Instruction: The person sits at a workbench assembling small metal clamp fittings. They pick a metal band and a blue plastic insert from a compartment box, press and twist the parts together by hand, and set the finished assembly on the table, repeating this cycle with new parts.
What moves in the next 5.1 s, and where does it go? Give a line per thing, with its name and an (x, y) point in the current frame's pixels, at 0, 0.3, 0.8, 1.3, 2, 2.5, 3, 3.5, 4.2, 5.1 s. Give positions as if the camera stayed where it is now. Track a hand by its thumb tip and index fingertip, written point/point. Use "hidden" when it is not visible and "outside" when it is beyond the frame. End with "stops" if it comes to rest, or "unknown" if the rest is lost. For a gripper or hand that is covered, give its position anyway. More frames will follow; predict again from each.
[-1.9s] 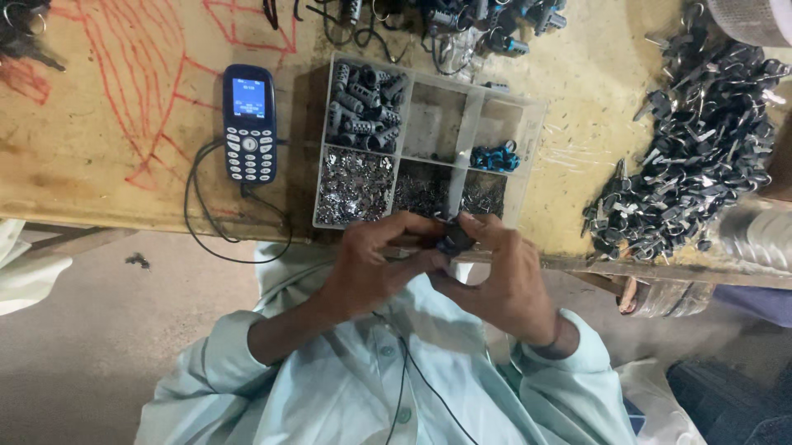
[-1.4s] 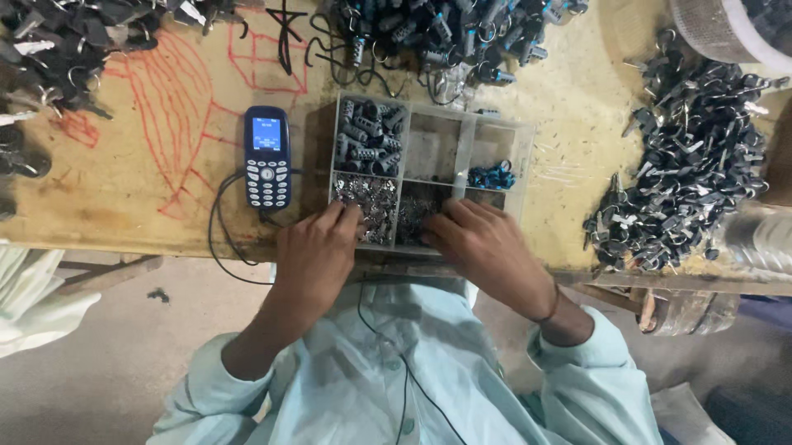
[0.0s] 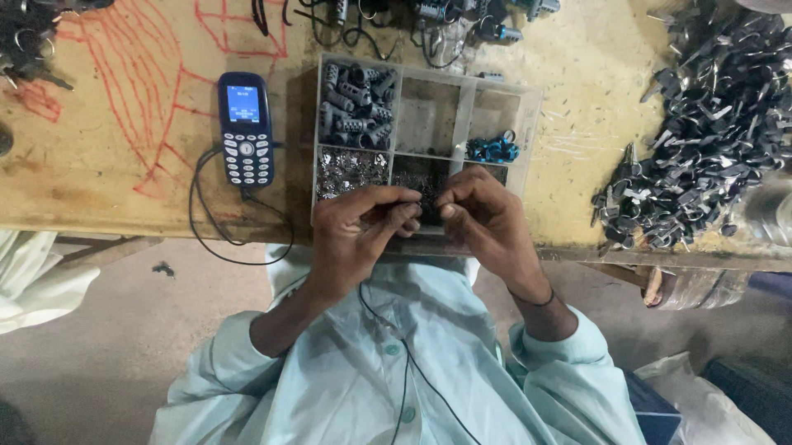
left hand: (411, 208)/(415, 196) (410, 209)/(414, 194) (393, 206)/(398, 194) (410, 209)/(413, 202) (425, 220)/(427, 205) (427, 225)/(432, 216) (413, 228)/(413, 223) (424, 231)/(425, 224) (425, 226)/(432, 221) (404, 236)/(408, 232)
right hand: (446, 209)/(446, 209) (443, 211)/(442, 205) (424, 211)/(422, 194) (443, 208)/(442, 201) (442, 213)/(444, 207) (439, 222)/(454, 212) (492, 207)/(504, 197) (492, 207)/(500, 201) (445, 236)/(451, 226) (403, 131)/(401, 106)

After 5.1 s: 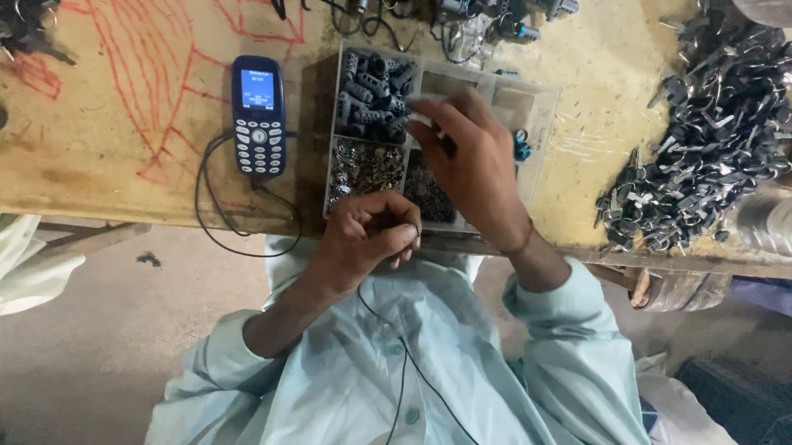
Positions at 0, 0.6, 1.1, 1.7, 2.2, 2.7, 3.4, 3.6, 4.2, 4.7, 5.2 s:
grey slotted lock cylinder: hidden (431, 218) (428, 221) (434, 227) (430, 237) (435, 242) (431, 240) hidden hidden hidden hidden
blue lock cap: hidden hidden hidden hidden hidden hidden hidden hidden (532, 142) (461, 239) (447, 240)
left hand: (413, 234)/(416, 231) (421, 226)/(411, 225) (418, 223)/(411, 222) (432, 246)/(422, 223) (420, 242)/(414, 233) (422, 244)/(415, 245) (423, 244)/(415, 237) (431, 257)/(428, 224) (438, 240)/(445, 231) (431, 260)/(447, 245) (433, 260)/(454, 236)
right hand: (416, 129)/(417, 105) (454, 217)/(437, 200) (458, 227)/(439, 208) (451, 240)/(442, 210) (440, 244)/(444, 226) (445, 243)/(446, 228) (451, 247)/(443, 229) (444, 244)/(446, 220) (542, 129)/(531, 136) (476, 246)/(465, 228) (443, 262)/(438, 219)

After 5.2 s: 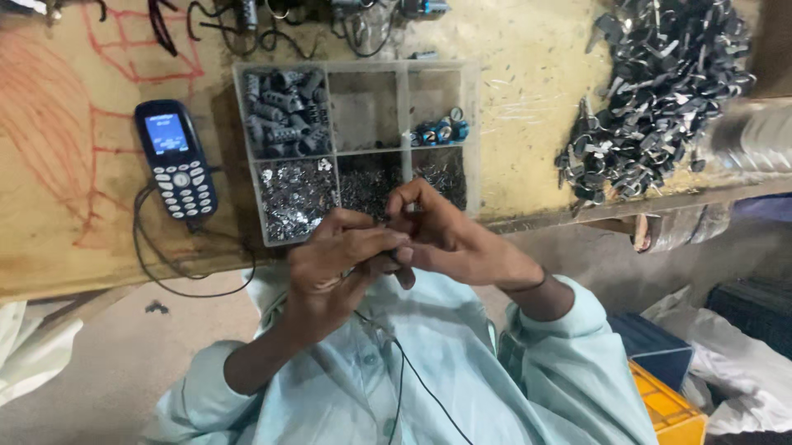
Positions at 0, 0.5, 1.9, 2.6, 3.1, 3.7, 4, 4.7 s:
grey slotted lock cylinder: hidden (366, 237) (382, 226) (524, 105) (513, 98) stops
blue lock cap: (397, 236) (383, 240) (396, 230) (533, 115) (515, 111) stops
black-headed keys on a ring: hidden (608, 117) (428, 222) (547, 133) (517, 136) stops
left hand: (389, 259)/(399, 231) (384, 243)/(383, 226) (383, 238)/(388, 214) (349, 211)/(334, 177) (309, 213)/(299, 207) (349, 216)/(346, 203) (352, 203)/(348, 192) (366, 208)/(362, 197)
right hand: (397, 259)/(385, 215) (588, 118)/(598, 114) (443, 224)/(431, 208) (508, 155)/(524, 96) (373, 201)/(361, 187) (387, 197)/(384, 187) (378, 207)/(370, 187) (406, 186)/(404, 176)

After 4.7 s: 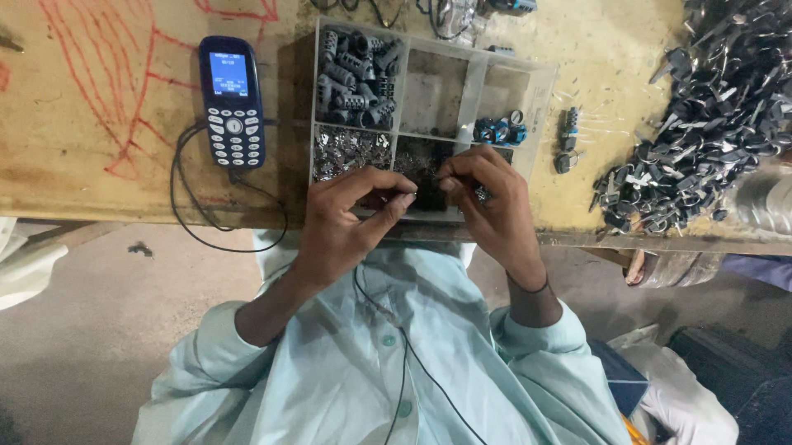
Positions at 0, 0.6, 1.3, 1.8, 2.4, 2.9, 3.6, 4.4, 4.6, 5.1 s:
grey slotted lock cylinder: hidden hidden hidden hidden hidden hidden hidden (426, 194) (431, 194) (423, 220)
left hand: (408, 198)/(407, 186) (423, 205)/(431, 195) (416, 219)/(420, 208) (416, 206)/(416, 198) (429, 203)/(430, 196) (425, 217)/(426, 206) (401, 234)/(409, 226) (407, 204)/(406, 200) (411, 215)/(405, 213) (412, 224)/(406, 221)
right hand: (447, 183)/(448, 174) (444, 206)/(443, 201) (435, 208)/(431, 179) (488, 190)/(495, 182) (448, 216)/(458, 205) (441, 217)/(454, 211) (420, 235)/(420, 227) (438, 194)/(421, 176) (438, 190)/(424, 173) (443, 221)/(426, 202)

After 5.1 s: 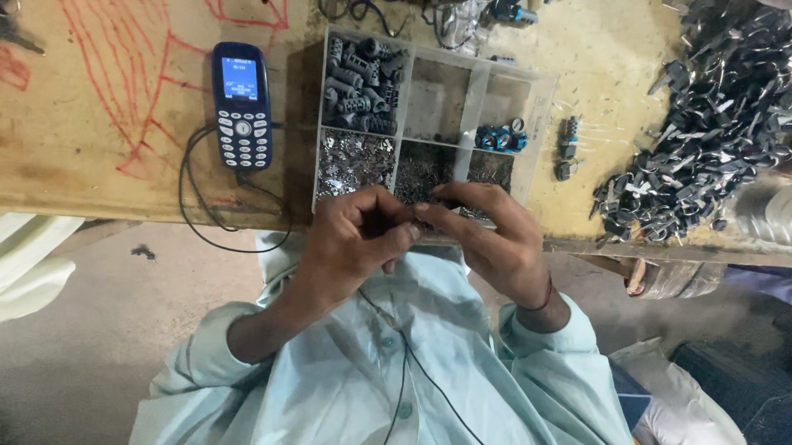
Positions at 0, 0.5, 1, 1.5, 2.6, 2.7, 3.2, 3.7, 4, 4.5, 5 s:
grey slotted lock cylinder: (570, 127) (570, 127) (570, 127) (570, 127) (570, 127) (572, 118) (436, 186) hidden hidden hidden hidden
blue lock cap: (569, 141) (569, 141) (569, 141) (569, 141) (569, 141) (569, 131) (448, 193) (441, 198) hidden hidden hidden
black-headed keys on a ring: (566, 164) (566, 164) (566, 164) (566, 164) (556, 163) (568, 156) (454, 216) (453, 237) hidden hidden hidden
grey slotted lock cylinder: (423, 226) (432, 229) (437, 231) (442, 233) hidden hidden (424, 231) (460, 270) hidden hidden hidden
blue lock cap: hidden hidden (506, 139) (454, 235) (438, 228) (440, 230) (431, 231) (458, 256) hidden hidden hidden
left hand: (413, 230)/(407, 227) (424, 236)/(424, 214) (424, 233)/(429, 221) (427, 255)/(441, 237) (430, 234)/(442, 211) (430, 236)/(442, 214) (421, 237)/(429, 212) (441, 260)/(443, 238) (372, 202)/(369, 188) (359, 189)/(347, 188) (402, 218)/(409, 208)
right hand: (443, 228)/(426, 209) (440, 231)/(438, 201) (510, 144)/(504, 128) (467, 236)/(456, 224) (556, 179)/(569, 162) (567, 175)/(579, 156) (448, 224)/(488, 217) (446, 288)/(454, 214) (477, 185)/(511, 154) (426, 197)/(434, 186) (428, 212)/(428, 202)

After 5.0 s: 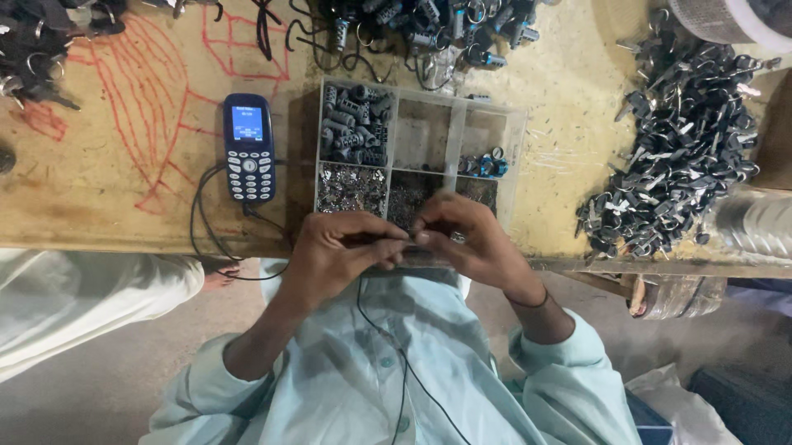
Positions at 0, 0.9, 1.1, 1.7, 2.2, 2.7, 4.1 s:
left hand: (395, 244)/(401, 235) (408, 252)/(409, 240) (407, 248)/(407, 237) (417, 248)/(416, 235) (417, 254)/(423, 246) (410, 267)/(416, 259) (406, 254)/(400, 253)
right hand: (418, 238)/(418, 228) (423, 242)/(424, 224) (458, 229)/(460, 217) (474, 223)/(478, 216) (439, 258)/(443, 252) (434, 250)/(437, 223) (441, 242)/(418, 226)

